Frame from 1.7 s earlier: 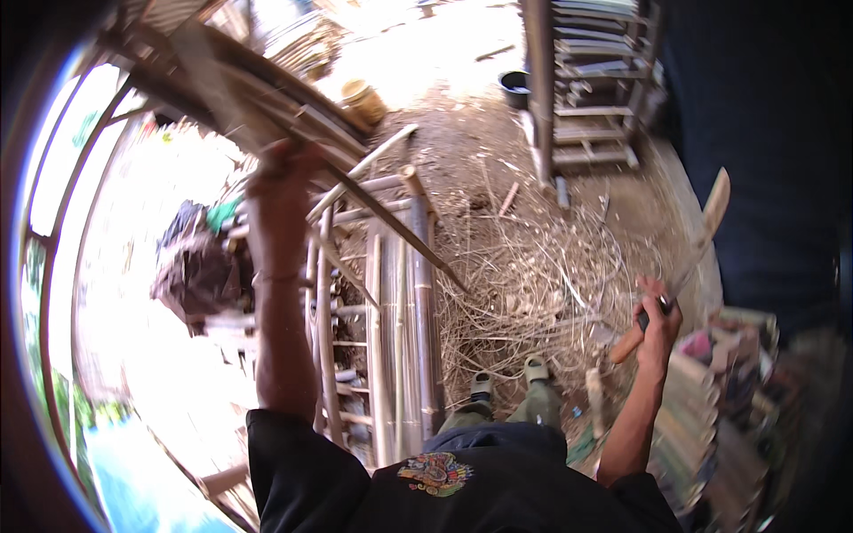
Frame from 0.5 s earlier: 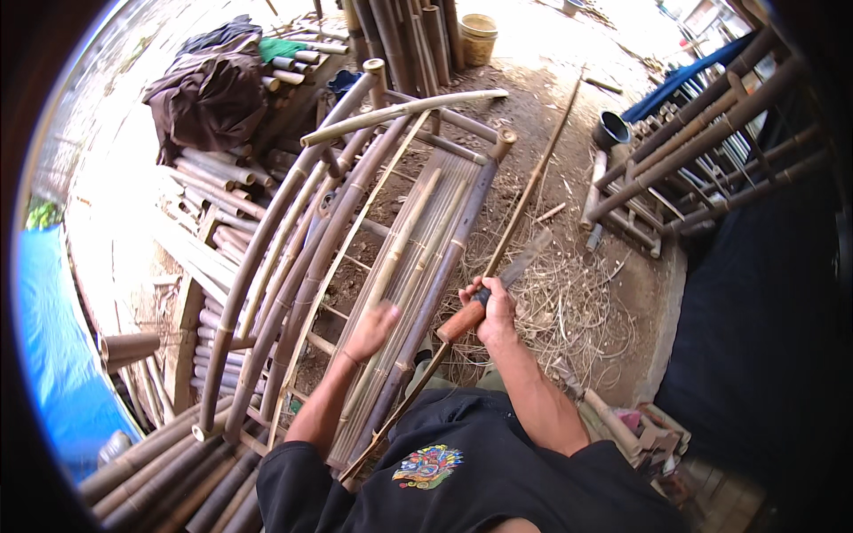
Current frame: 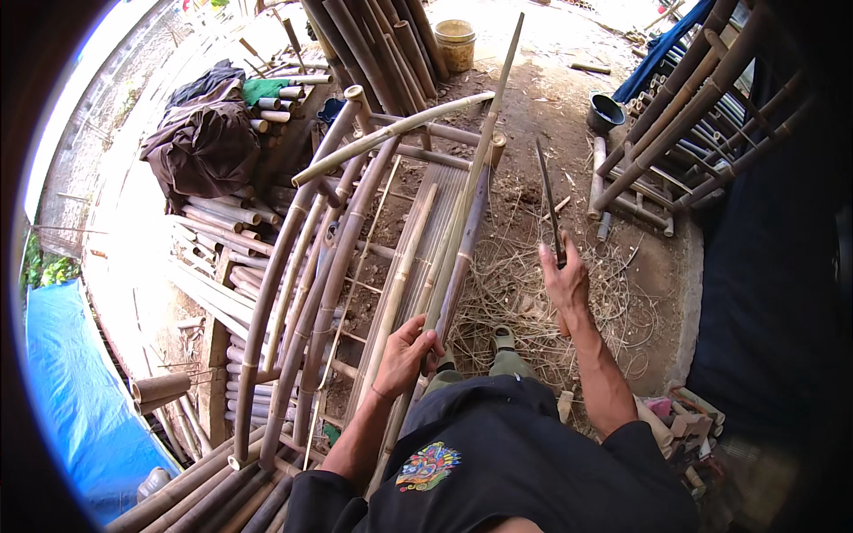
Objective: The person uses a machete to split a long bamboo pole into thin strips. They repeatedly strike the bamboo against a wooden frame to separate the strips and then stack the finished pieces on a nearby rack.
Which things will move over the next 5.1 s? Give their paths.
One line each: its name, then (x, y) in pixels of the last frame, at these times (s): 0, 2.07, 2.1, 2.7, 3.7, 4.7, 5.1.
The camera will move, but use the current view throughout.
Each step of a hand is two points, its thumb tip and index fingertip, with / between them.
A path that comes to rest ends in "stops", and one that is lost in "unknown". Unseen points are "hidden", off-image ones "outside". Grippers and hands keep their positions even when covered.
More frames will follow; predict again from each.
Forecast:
machete with wooden handle: (552, 213) (572, 243) (588, 226) (711, 180) (562, 215) (590, 225) (614, 204)
long split bamboo strip: (450, 260) (555, 274) (556, 275) (481, 362) (553, 239) (566, 243) (569, 235)
left hand: (432, 332)/(441, 329) (475, 411)/(483, 391) (474, 410)/(482, 390) (392, 455)/(391, 457) (528, 316)/(526, 298) (483, 391)/(488, 371) (465, 405)/(469, 392)
right hand: (540, 253)/(552, 238) (602, 242)/(609, 243) (609, 230)/(615, 234) (710, 171)/(710, 178) (573, 257)/(576, 256) (618, 235)/(620, 230) (634, 236)/(633, 236)

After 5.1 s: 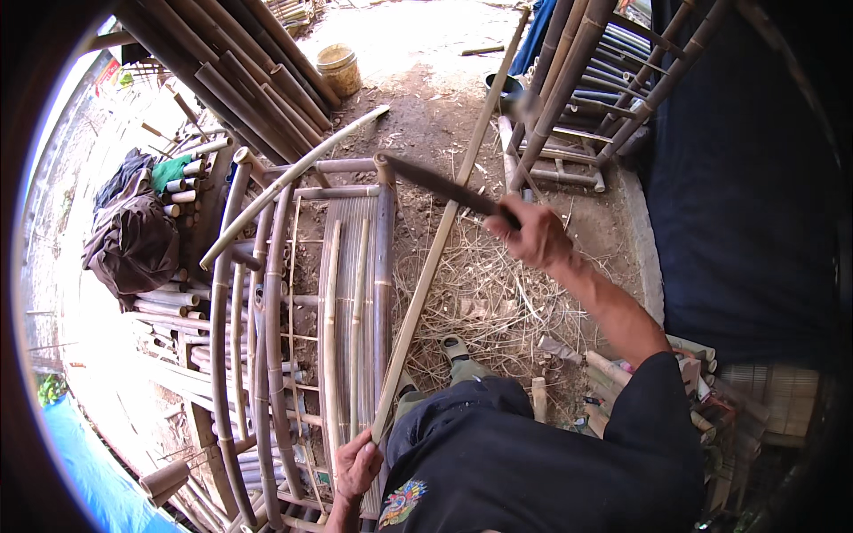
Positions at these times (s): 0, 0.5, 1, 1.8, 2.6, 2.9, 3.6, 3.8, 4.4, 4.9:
machete with wooden handle: (467, 197) (499, 147) (642, 88) (439, 243) (450, 241) (460, 229) (453, 216) (447, 229) (468, 220) (456, 232)
long split bamboo strip: (440, 243) (449, 258) (440, 266) (413, 278) (423, 293) (423, 282) (427, 303) (420, 304) (431, 313) (426, 319)
left hand: (372, 443)/(380, 428) (372, 453)/(382, 439) (347, 476)/(354, 471) (396, 377)/(401, 367) (393, 409)/(402, 424) (381, 414)/(393, 433) (389, 413)/(393, 433) (385, 421)/(388, 442) (389, 424)/(391, 445) (397, 407)/(402, 391)
right hand: (494, 228)/(509, 222) (510, 184)/(527, 187) (631, 95)/(632, 119) (449, 263)/(475, 255) (461, 267)/(486, 260) (467, 259)/(491, 249) (463, 245)/(486, 243) (459, 249)/(480, 250) (475, 245)/(485, 257) (427, 249)/(440, 262)

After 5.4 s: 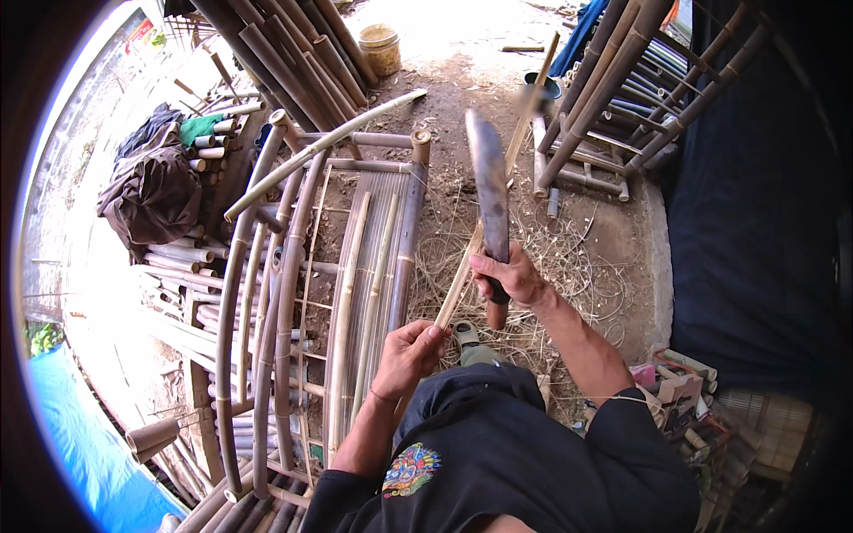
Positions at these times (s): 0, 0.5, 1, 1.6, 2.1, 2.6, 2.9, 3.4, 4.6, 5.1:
machete with wooden handle: (493, 220) (604, 200) (457, 219) (463, 237) (449, 280) (472, 243) (511, 206) (586, 148) (565, 218) (380, 311)
long split bamboo strip: (460, 277) (370, 286) (427, 284) (419, 291) (438, 296) (455, 290) (463, 291) (431, 303) (358, 305) (346, 338)
left hand: (435, 328)/(446, 335) (375, 318)/(383, 312) (417, 335)/(406, 314) (407, 342)/(414, 343) (422, 346)/(427, 341) (427, 366)/(433, 359) (416, 399)/(420, 387) (376, 422)/(385, 416) (327, 422)/(341, 431) (308, 409)/(320, 420)
right hand: (471, 257)/(478, 274) (576, 191)/(573, 207) (444, 238)/(457, 249) (472, 259)/(488, 254) (453, 290)/(481, 275) (475, 270)/(500, 264) (514, 224)/(536, 228) (588, 171)/(596, 190) (556, 226)/(570, 220) (377, 324)/(392, 300)

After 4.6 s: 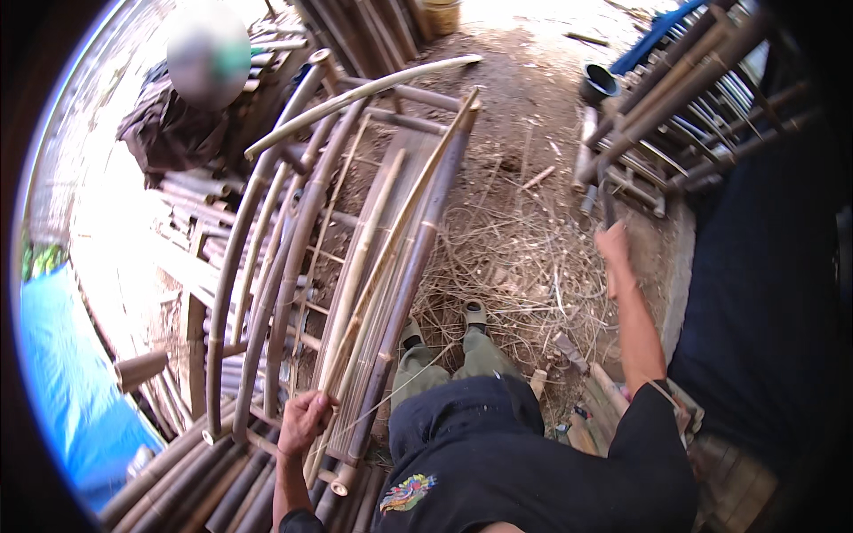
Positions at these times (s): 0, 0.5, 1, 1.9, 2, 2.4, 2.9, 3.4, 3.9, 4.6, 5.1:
machete with wooden handle: (609, 224) (396, 275) (388, 270) (388, 270) (388, 270) (388, 270) (388, 270) (388, 270) (400, 262) (306, 262) (425, 319)
long split bamboo strip: (377, 273) (356, 301) (361, 275) (300, 347) (316, 321) (343, 316) (331, 326) (262, 368) (271, 355) (330, 307) (402, 251)
left hand: (322, 395)/(336, 405) (303, 370)/(314, 383) (288, 380)/(295, 402) (286, 355)/(263, 346) (287, 340)/(253, 327) (324, 322)/(342, 307) (257, 316)/(288, 333) (245, 354)/(262, 361) (334, 445)/(351, 456) (335, 459)/(351, 464) (388, 374)/(390, 351)
right hand: (598, 230)/(612, 227) (390, 288)/(410, 266) (398, 184)/(419, 163) (507, 292)/(532, 294) (503, 291)/(523, 291) (496, 316)/(516, 319) (493, 342)/(527, 352) (404, 314)/(413, 290) (403, 285)/(415, 269) (286, 293)/(299, 291) (430, 343)/(465, 312)

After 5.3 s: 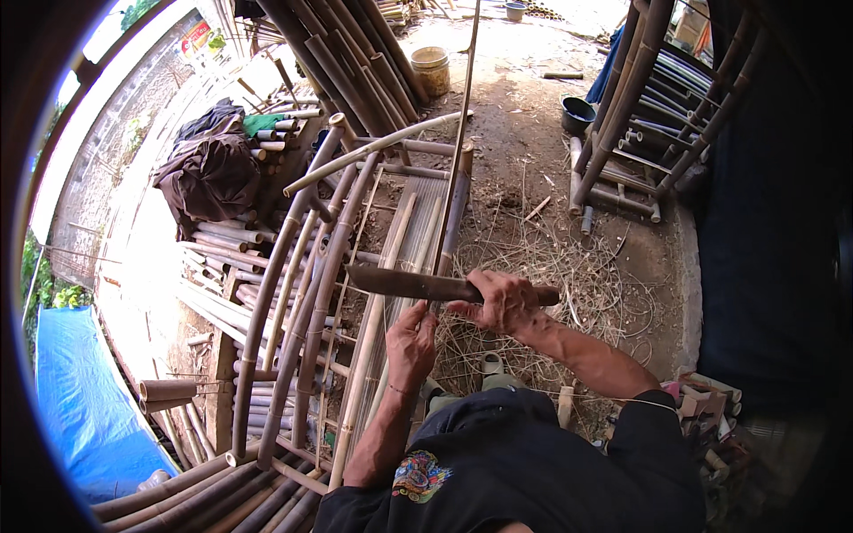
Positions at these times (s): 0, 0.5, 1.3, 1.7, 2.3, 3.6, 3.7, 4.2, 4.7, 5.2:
machete with wooden handle: (446, 289) (521, 194) (544, 177) (463, 281) (611, 155) (579, 175) (588, 167) (484, 303) (589, 173) (523, 224)
long split bamboo strip: (453, 180) (498, 212) (504, 227) (475, 221) (538, 242) (524, 240) (529, 244) (516, 232) (542, 263) (506, 277)
left hand: (429, 314)/(432, 311) (432, 398)/(433, 380) (420, 398)/(423, 381) (447, 319)/(450, 305) (406, 434)/(414, 421) (401, 421)/(425, 409) (400, 425)/(423, 414) (454, 366)/(462, 358) (419, 438)/(425, 430) (483, 331)/(493, 336)
right hand: (451, 300)/(479, 282) (521, 209)/(543, 214) (556, 204)/(570, 217) (477, 298)/(501, 286) (610, 169)/(615, 183) (577, 193)/(593, 191) (582, 189)/(597, 188) (502, 314)/(528, 297) (594, 198)/(594, 211) (515, 243)/(524, 254)

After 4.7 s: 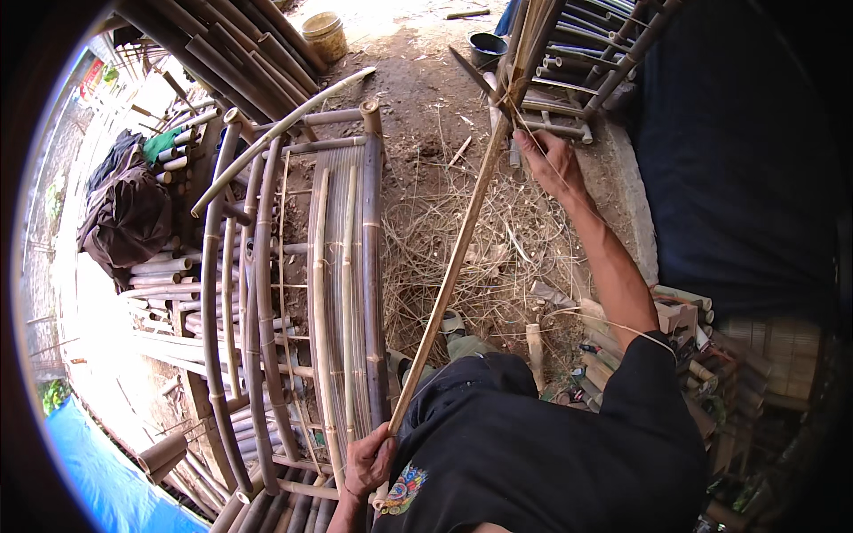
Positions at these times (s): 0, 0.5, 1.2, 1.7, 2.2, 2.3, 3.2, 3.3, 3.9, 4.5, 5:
machete with wooden handle: (507, 111) (440, 183) (475, 166) (480, 173) (425, 211) (418, 244) (474, 166) (423, 266) (536, 97) (467, 193) (483, 252)
long split bamboo strip: (471, 220) (433, 248) (434, 273) (448, 267) (418, 272) (418, 276) (413, 279) (426, 252) (466, 272) (420, 277) (348, 330)
left hand: (392, 439)/(395, 429) (422, 315)/(434, 315) (418, 355)/(423, 361) (430, 374)/(432, 362) (414, 321)/(413, 308) (416, 328)/(414, 314) (392, 386)/(397, 372) (410, 343)/(417, 330) (388, 448)/(398, 436) (399, 372)/(410, 368) (349, 334)/(364, 337)
right hand: (517, 139)/(520, 151) (434, 208)/(448, 215) (477, 196)/(492, 206) (456, 181)/(462, 194) (436, 247)/(459, 235) (436, 253)/(459, 236) (500, 195)/(513, 203) (448, 281)/(471, 258) (550, 118)/(558, 136) (440, 219)/(439, 225) (469, 289)/(465, 299)

